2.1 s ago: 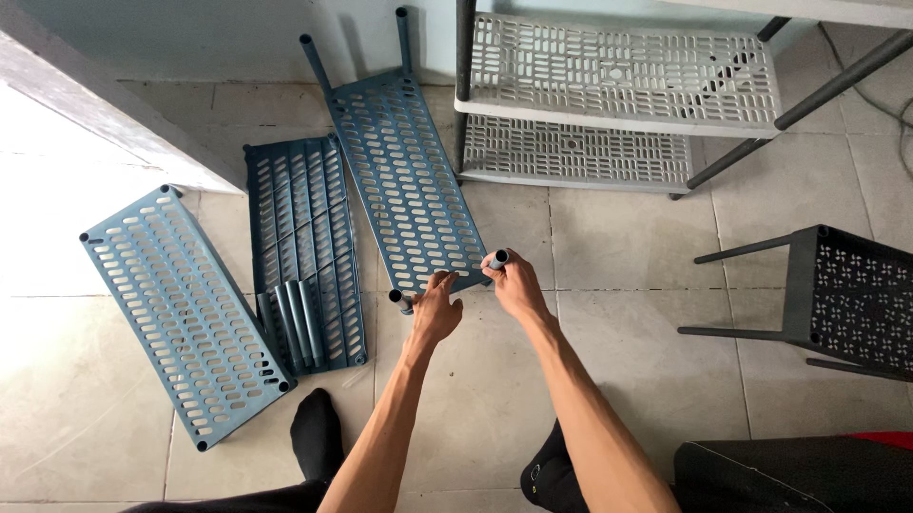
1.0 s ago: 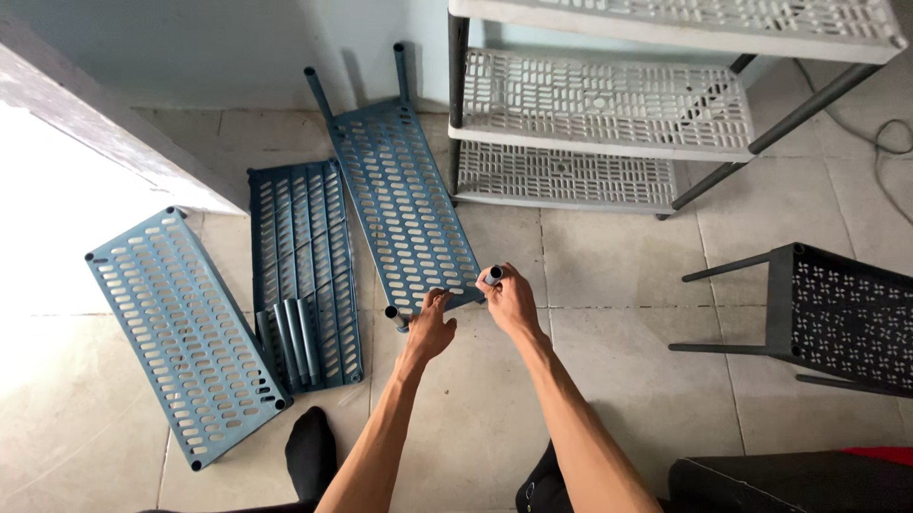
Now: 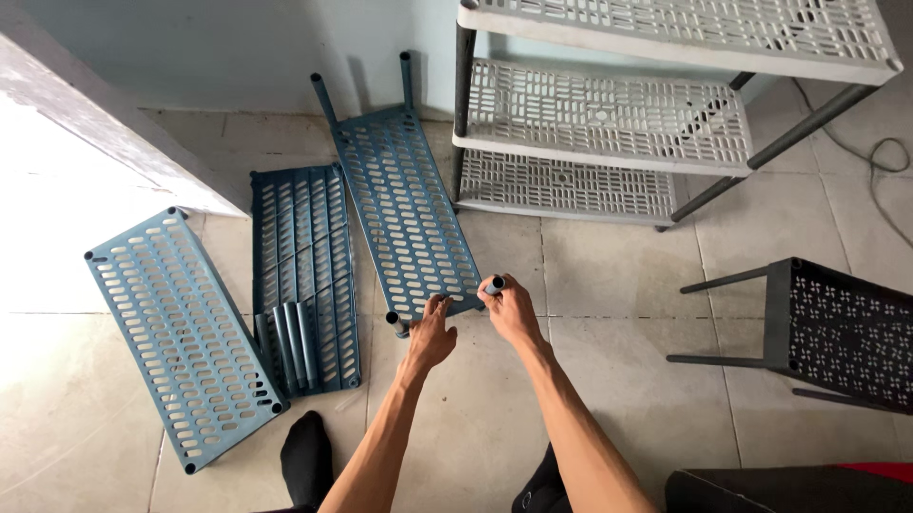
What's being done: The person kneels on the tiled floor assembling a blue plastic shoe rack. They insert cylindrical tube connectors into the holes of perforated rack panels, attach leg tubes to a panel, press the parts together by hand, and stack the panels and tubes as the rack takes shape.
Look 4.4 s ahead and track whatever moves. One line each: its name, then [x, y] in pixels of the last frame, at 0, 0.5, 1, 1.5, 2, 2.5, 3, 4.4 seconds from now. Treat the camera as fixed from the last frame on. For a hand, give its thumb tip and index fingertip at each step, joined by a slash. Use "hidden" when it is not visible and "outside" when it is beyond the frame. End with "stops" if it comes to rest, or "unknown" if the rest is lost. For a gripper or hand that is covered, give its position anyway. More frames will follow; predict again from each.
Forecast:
blue perforated rack panel with four upright tubes: [407, 212] [404, 206] [403, 209] [404, 216] [404, 216] [406, 217] [410, 220] [386, 237]
left hand: [454, 330]/[448, 295] [453, 331]/[448, 294] [454, 331]/[451, 294] [419, 281]/[429, 259] [356, 293]/[364, 279] [382, 306]/[387, 294] [408, 301]/[396, 285] [413, 295]/[387, 281]
right hand: [480, 291]/[484, 289] [478, 283]/[483, 282] [476, 287]/[479, 288] [449, 329]/[458, 321] [424, 314]/[439, 291] [441, 309]/[466, 302] [449, 315]/[473, 304] [517, 333]/[516, 333]

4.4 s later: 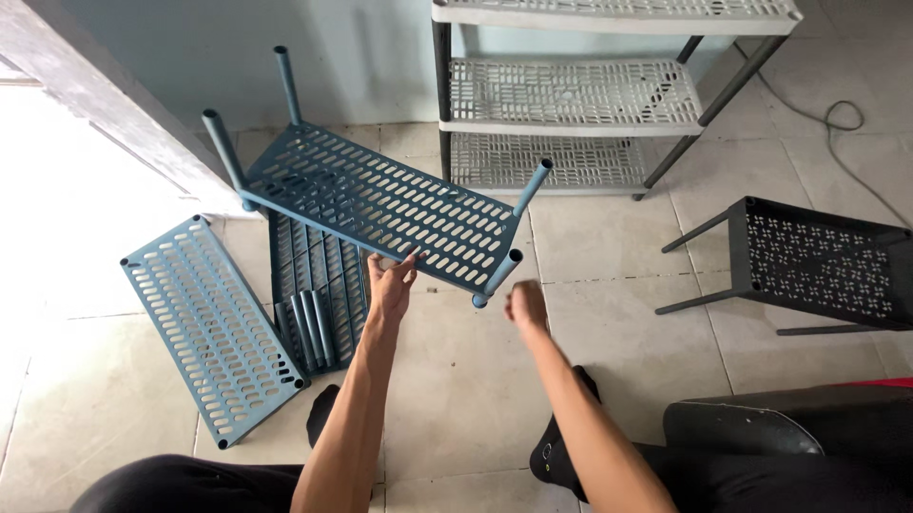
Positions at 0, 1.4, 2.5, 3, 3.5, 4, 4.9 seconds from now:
blue perforated rack panel with four upright tubes: [382, 204] [446, 230] [501, 243] [500, 245] [497, 251] [490, 249] [483, 243]
left hand: [411, 259]/[387, 249] [484, 286]/[475, 271] [462, 285]/[468, 287] [460, 290]/[464, 289] [438, 293]/[430, 270] [430, 318]/[425, 277] [400, 242]/[391, 267]
right hand: [508, 289]/[508, 290] [489, 297]/[498, 259] [534, 305]/[539, 274] [540, 305]/[543, 276] [483, 307]/[480, 274] [483, 305]/[472, 277] [441, 289]/[434, 259]

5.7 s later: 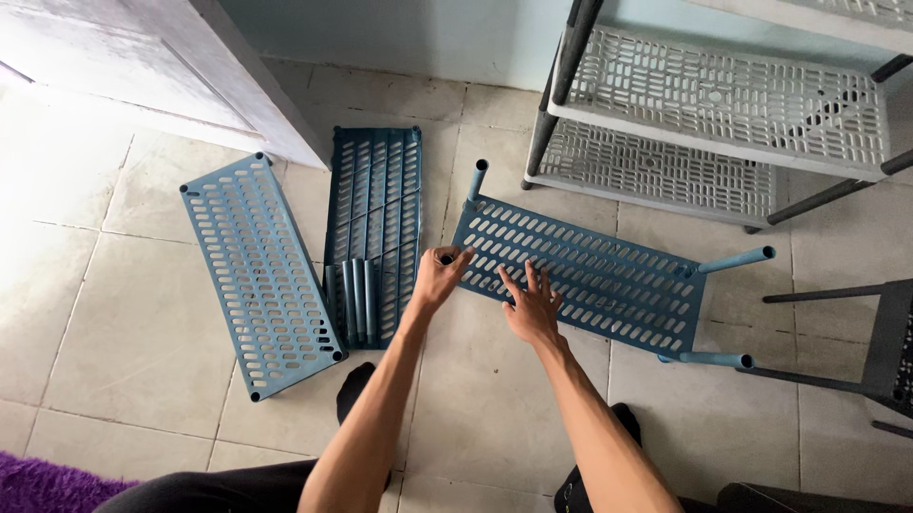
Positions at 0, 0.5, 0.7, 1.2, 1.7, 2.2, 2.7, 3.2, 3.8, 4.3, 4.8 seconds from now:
blue perforated rack panel with four upright tubes: [575, 276] [576, 276] [576, 277] [579, 281] [581, 287] [575, 287] [576, 281] [578, 280] [573, 293] [580, 296] [566, 276]
left hand: [470, 245]/[453, 273] [467, 240]/[457, 269] [461, 242]/[459, 272] [475, 263]/[459, 283] [473, 200]/[461, 178] [490, 197]/[480, 195] [491, 173]/[478, 202] [489, 171]/[479, 198] [526, 212]/[511, 181] [530, 335]/[539, 305] [530, 324]/[526, 284]
right hand: [504, 304]/[501, 268] [508, 307]/[502, 268] [509, 307]/[502, 269] [511, 312]/[504, 275] [507, 284]/[516, 251] [511, 271]/[521, 233] [509, 279]/[512, 240] [509, 281]/[513, 241] [543, 304]/[557, 267] [599, 350]/[618, 316] [579, 342]/[596, 308]

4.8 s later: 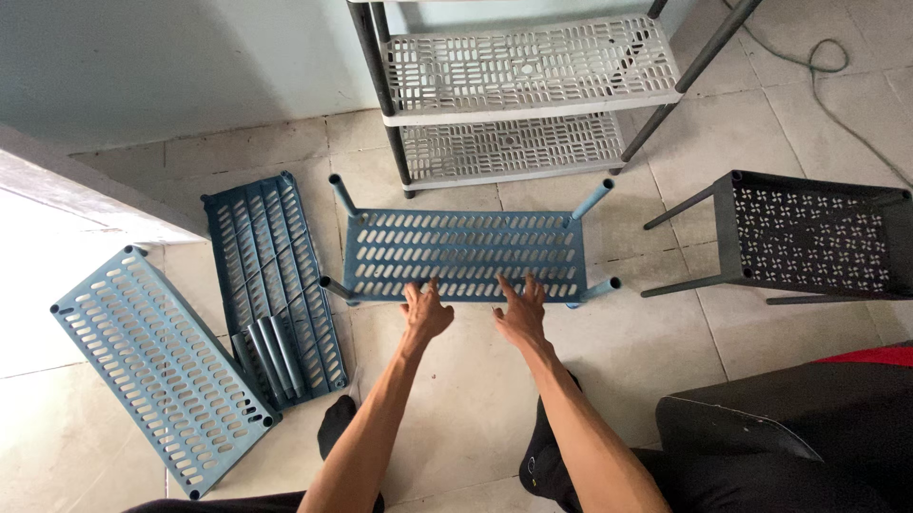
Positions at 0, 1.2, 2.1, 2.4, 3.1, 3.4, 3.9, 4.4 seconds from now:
blue perforated rack panel with four upright tubes: [465, 255] [448, 246] stops
left hand: [449, 311]/[434, 275] [508, 270]/[503, 238] [494, 303]/[493, 260] stops
right hand: [495, 311]/[500, 275] [582, 272]/[621, 246] [571, 250]/[569, 280] [564, 253]/[573, 276] [567, 259]/[572, 280] [573, 257]/[573, 277] [568, 259]/[581, 278] [569, 258]/[578, 282]

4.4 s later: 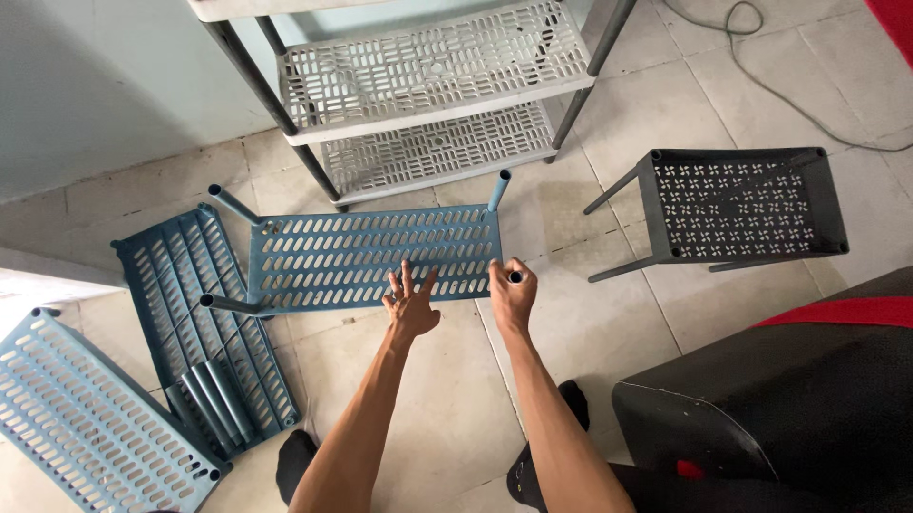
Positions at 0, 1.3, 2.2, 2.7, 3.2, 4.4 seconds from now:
left hand: [437, 316]/[432, 269] [437, 308]/[429, 270] [443, 293]/[436, 250] [409, 266]/[419, 223] [405, 231]/[428, 190] [428, 281]/[449, 233]
right hand: [494, 260]/[505, 284] [511, 259]/[509, 285] [501, 252]/[499, 262] [484, 264]/[489, 259] [522, 220]/[545, 158] [491, 187]/[495, 206]

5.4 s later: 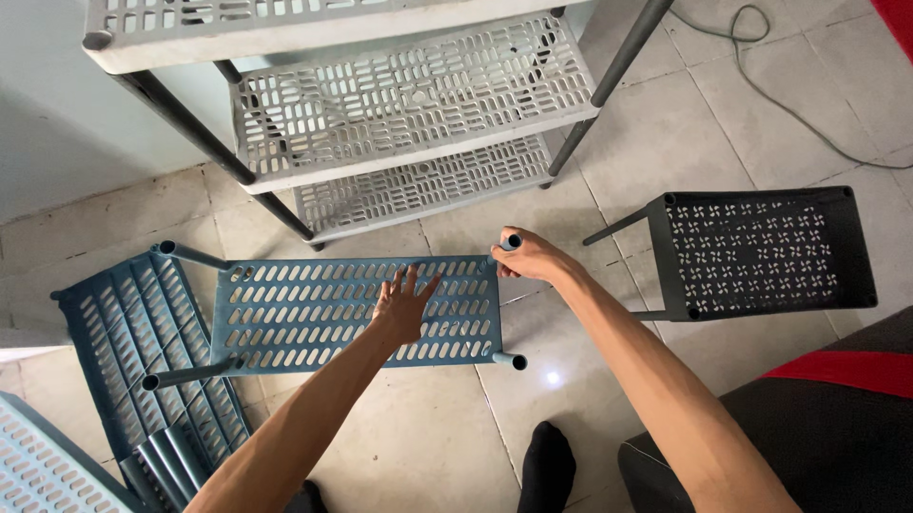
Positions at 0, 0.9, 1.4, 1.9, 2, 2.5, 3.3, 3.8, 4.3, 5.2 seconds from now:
blue perforated rack panel with four upright tubes: [358, 313] [356, 313] [356, 310] [406, 290] stops
left hand: [411, 333]/[437, 275] [409, 330]/[434, 272] [398, 309]/[426, 269] [346, 363]/[361, 316] [340, 368]/[352, 324] [321, 390]/[322, 342] [383, 384]/[375, 334] [360, 385]/[365, 354] [205, 480]/[215, 469] outside
right hand: [493, 249]/[505, 257] [485, 244]/[498, 246] [474, 292]/[489, 294] [425, 321]/[413, 293] [419, 343]/[396, 304] [407, 388]/[390, 344] [437, 360]/[437, 314] [385, 370]/[386, 322] [281, 444]/[254, 406] outside/[115, 496]

